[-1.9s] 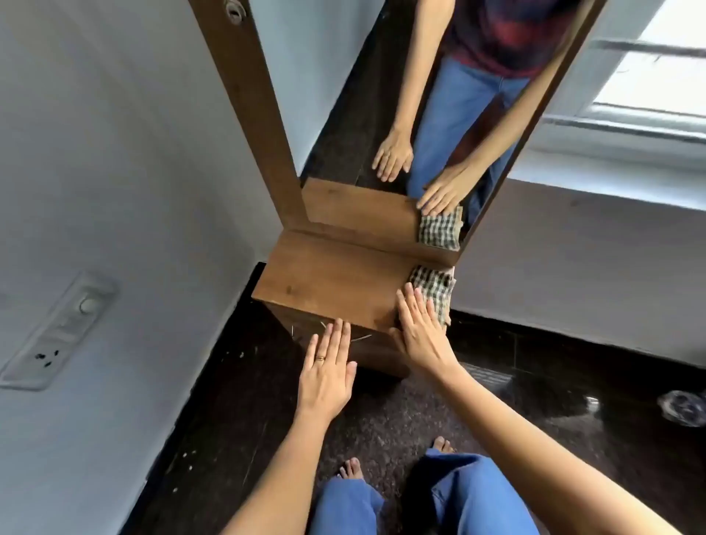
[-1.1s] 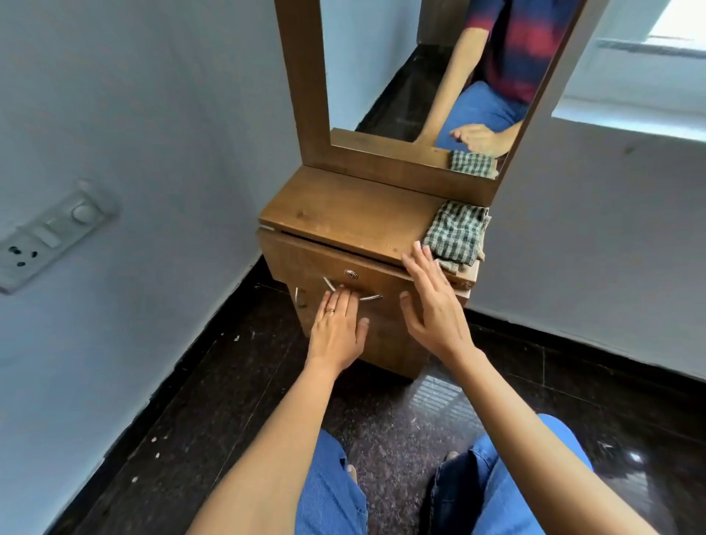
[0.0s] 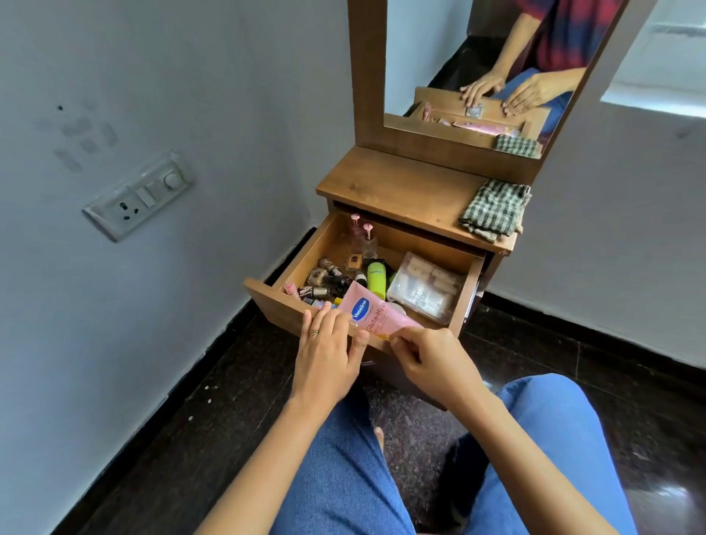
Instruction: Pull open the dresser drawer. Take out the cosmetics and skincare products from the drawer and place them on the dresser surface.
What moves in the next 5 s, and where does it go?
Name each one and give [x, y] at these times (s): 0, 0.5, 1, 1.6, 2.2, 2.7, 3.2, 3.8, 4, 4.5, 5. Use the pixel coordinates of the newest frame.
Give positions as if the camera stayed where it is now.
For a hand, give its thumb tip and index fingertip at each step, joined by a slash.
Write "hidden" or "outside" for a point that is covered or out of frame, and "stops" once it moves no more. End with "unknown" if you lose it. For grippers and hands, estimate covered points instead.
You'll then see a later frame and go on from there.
pale nail polish with black cap: [330, 268] [327, 261] [335, 271] [329, 242] [353, 153] [359, 145] [362, 129] stops
lime green bottle: [376, 279] [376, 279] [376, 285] [370, 266] [388, 158] [377, 145] [374, 137] stops
pink perfume bottle with pink cap: [356, 232] [356, 232] [356, 232] [356, 232] [356, 232] [356, 232] [356, 232] [356, 232] [356, 232] [357, 232] [345, 181]
clear perfume bottle with pink cap: [368, 242] [368, 242] [368, 242] [368, 242] [368, 242] [368, 242] [368, 242] [368, 242] [368, 242] [373, 242] [388, 189]
left hand: [362, 328]/[348, 321] [330, 275]/[333, 273] [327, 279]/[337, 264] [333, 238]/[328, 233] [358, 148]/[350, 146] [358, 148]/[355, 145] [357, 138]/[352, 137] [332, 176]/[332, 173] [337, 218]/[335, 211] [360, 242]/[355, 225] [360, 187]/[342, 190]
right hand: [396, 338]/[396, 350] [396, 285]/[381, 273] [382, 295]/[365, 276] [366, 274]/[372, 260] [384, 157]/[393, 163] [374, 161]/[382, 146] [374, 155]/[383, 147] [377, 186]/[379, 181] [376, 233]/[382, 224] [368, 252]/[371, 233] [376, 196]/[388, 193]

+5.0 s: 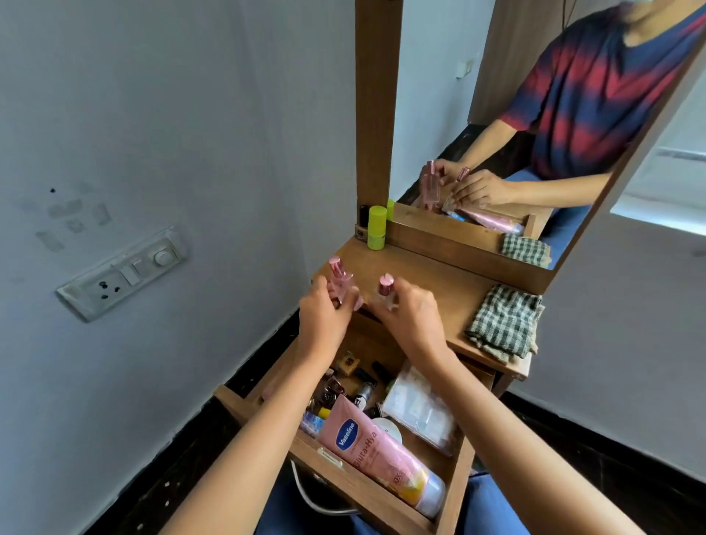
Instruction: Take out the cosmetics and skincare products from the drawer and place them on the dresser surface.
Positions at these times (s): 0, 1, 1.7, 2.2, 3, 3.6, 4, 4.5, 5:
pink perfume bottle with pink cap: [341, 281] [385, 244] [392, 231] stops
clear perfume bottle with pink cap: [387, 293] [409, 250] [408, 236] stops
orange nail polish with black cap: [347, 363] [347, 363] [347, 363] [347, 363] [347, 363] [350, 366] [345, 328] [349, 260] [351, 255]
green nail polish with black cap: [384, 375] [384, 375] [384, 375] [384, 375] [384, 375] [375, 369] [377, 346] [388, 273] [382, 261]
left hand: [356, 289]/[337, 289] [383, 253]/[377, 245] [379, 245]/[377, 239] [380, 245]/[381, 241] [359, 293]/[356, 293] [344, 360]/[354, 348] [347, 339]/[340, 318] [362, 263]/[343, 257] [362, 259]/[347, 251]
right hand: [373, 301]/[387, 297] [401, 266]/[410, 247] [406, 252]/[414, 246] [407, 251]/[414, 249] [380, 330]/[376, 323] [389, 369]/[382, 367] [377, 342]/[383, 330] [388, 268]/[396, 257] [379, 274]/[386, 254]

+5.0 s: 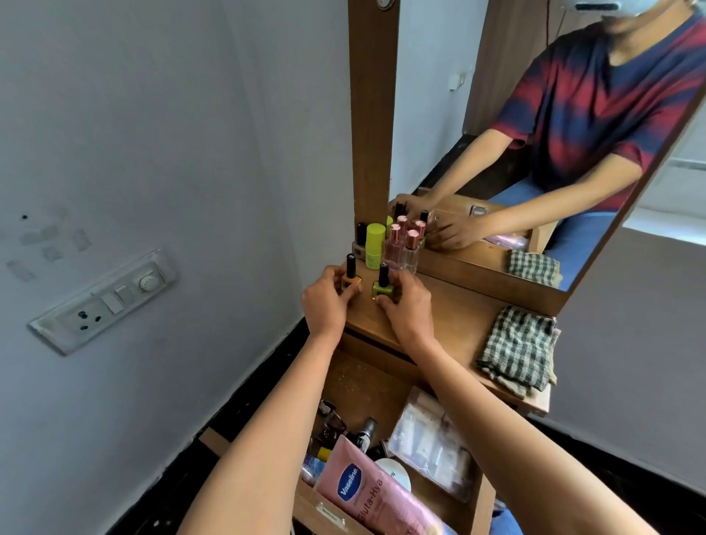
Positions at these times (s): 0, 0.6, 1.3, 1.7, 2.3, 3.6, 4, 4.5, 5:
orange nail polish with black cap: [350, 277] [353, 253] stops
green nail polish with black cap: [383, 282] [371, 260] stops
small dark patterned nail polish: [328, 410] [328, 410] [328, 410] [328, 410] [328, 408] [371, 269] [367, 270] [369, 273] [393, 273]
mauve nail polish with white label: [334, 426] [334, 426] [334, 426] [334, 426] [358, 412] [401, 270] [390, 262] stops
left hand: [362, 281]/[346, 273] [355, 264]/[348, 252] [348, 271]/[342, 258] [323, 343]/[325, 332] [316, 398]/[328, 386] [374, 274]/[366, 261] [369, 275]/[360, 260] [373, 276]/[364, 262] [373, 284]/[372, 269]
right hand: [380, 297]/[388, 276] [375, 272]/[380, 258] [374, 278]/[379, 266] [360, 399]/[348, 398] [371, 417]/[360, 396] [395, 284]/[404, 269] [391, 278]/[396, 271] [394, 281]/[399, 271] [393, 289]/[398, 276]

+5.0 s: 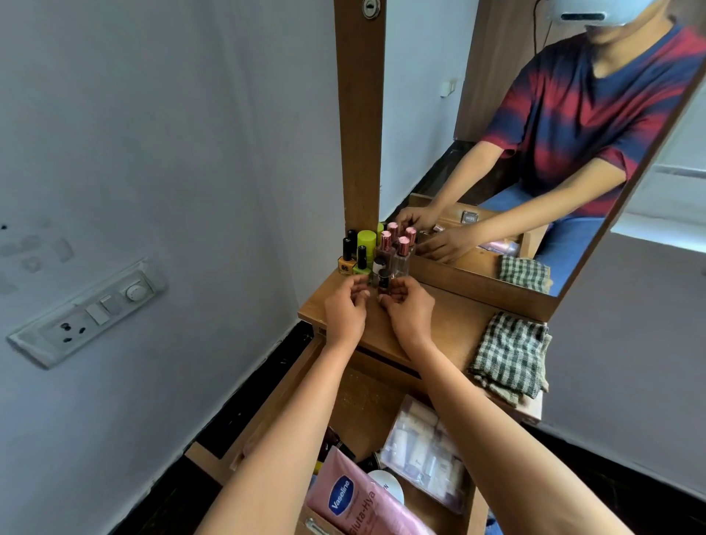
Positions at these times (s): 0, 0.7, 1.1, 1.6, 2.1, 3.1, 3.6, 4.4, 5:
dark nail polish with white cap: [331, 441] [331, 441] [331, 441] [331, 441] [320, 436] [330, 293] [333, 280] [341, 264] [340, 262]
dark nail polish with black cap: [346, 452] [346, 452] [346, 452] [346, 452] [344, 433] [377, 300] [356, 291] [351, 271] [350, 269]
left hand: [363, 291]/[363, 276] [369, 291]/[367, 273] [368, 294]/[365, 277] [324, 384]/[328, 382] [307, 453]/[318, 434] [335, 307]/[322, 296] [334, 290]/[322, 283] [335, 273]/[333, 268] [320, 336]/[312, 318]
right hand: [384, 296]/[389, 283] [390, 284]/[399, 277] [391, 284]/[400, 281] [356, 407]/[352, 400] [350, 434]/[351, 429] [371, 296]/[369, 293] [355, 301]/[360, 285] [350, 282]/[358, 282] [349, 395]/[343, 392]

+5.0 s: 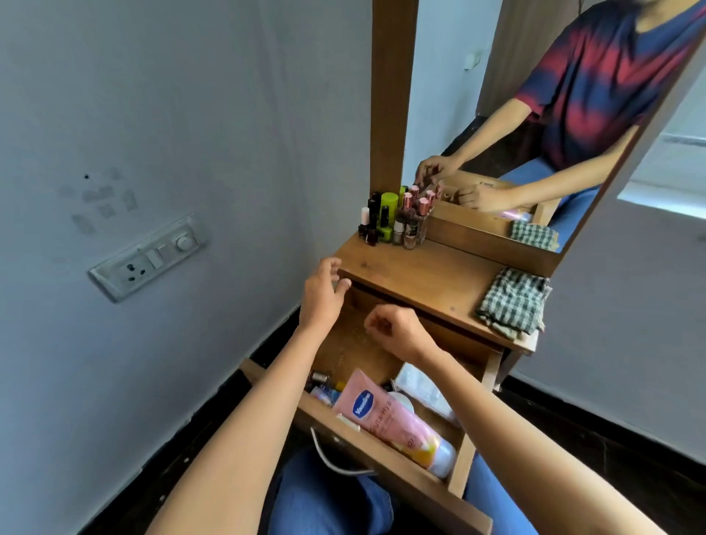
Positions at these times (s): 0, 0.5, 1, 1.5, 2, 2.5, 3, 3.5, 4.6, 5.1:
glittery gold nail polish: [320, 378] [321, 375] [342, 333] [345, 264] [375, 246] [383, 239] stops
small dark bottle with white label: [388, 387] [383, 379] [383, 364] [395, 265] [396, 255] [397, 244] stops
pink Vaseline lotion tube: [394, 421] [394, 421] [394, 421] [394, 421] [394, 421] [394, 421] [394, 421] [394, 421] [403, 403] [436, 253]
left hand: [347, 280]/[340, 265] [313, 364]/[315, 349] [345, 338]/[344, 327] [365, 273]/[356, 262] [377, 255]/[370, 238] [382, 247]/[379, 237] [379, 241]/[377, 236] [378, 242]/[375, 238] [333, 395]/[341, 382] [350, 375]/[357, 366]
right hand: [371, 330]/[366, 327] [379, 378]/[378, 375] [386, 363]/[385, 356] [402, 257]/[401, 251] [401, 254]/[400, 244] [396, 252]/[402, 241] [397, 248]/[403, 240] [398, 249]/[404, 243] [384, 376]/[394, 367] [444, 226]/[453, 233]

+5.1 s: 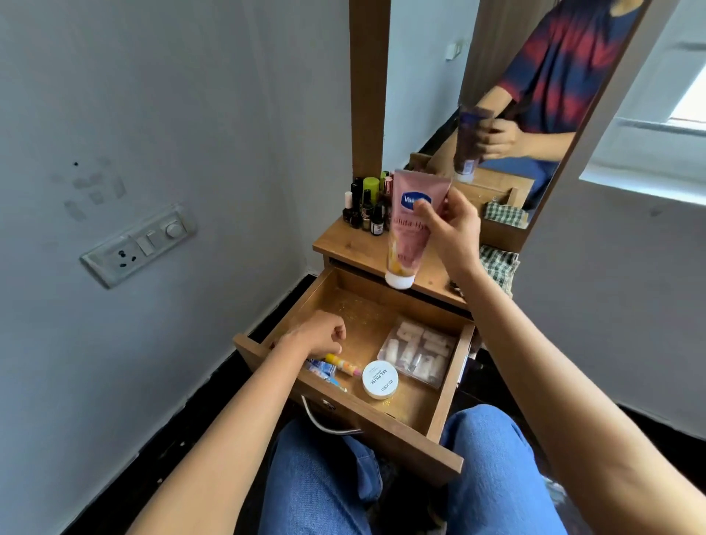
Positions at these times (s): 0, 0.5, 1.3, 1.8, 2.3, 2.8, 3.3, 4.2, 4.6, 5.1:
pink Vaseline lotion tube: [411, 228] [407, 220] [345, 194] stops
yellow and pink lip balm stick: [342, 365] [342, 365] [342, 365] [342, 365] [342, 365] [342, 364] [344, 274] [356, 232] [358, 227] [363, 220]
round jar with white lid: [379, 378] [379, 378] [379, 378] [379, 378] [379, 378] [378, 381] [383, 283] [378, 242] [373, 238] [372, 235]
left hand: [337, 348]/[344, 339] [345, 332]/[346, 325] [346, 322]/[346, 321] [343, 326]/[343, 325] [334, 359]/[340, 348] [333, 373]/[338, 359] [341, 286]/[339, 278] [350, 243]/[354, 238] [349, 243]/[350, 234] [348, 243]/[357, 233]
right hand: [417, 203]/[427, 210] [398, 237]/[413, 219] [336, 207]/[354, 193] [342, 215]/[361, 195] [346, 329]/[344, 318] [381, 400]/[364, 365] [376, 294]/[383, 272] [370, 244]/[375, 225] [358, 234]/[363, 230] [364, 229]/[370, 227]

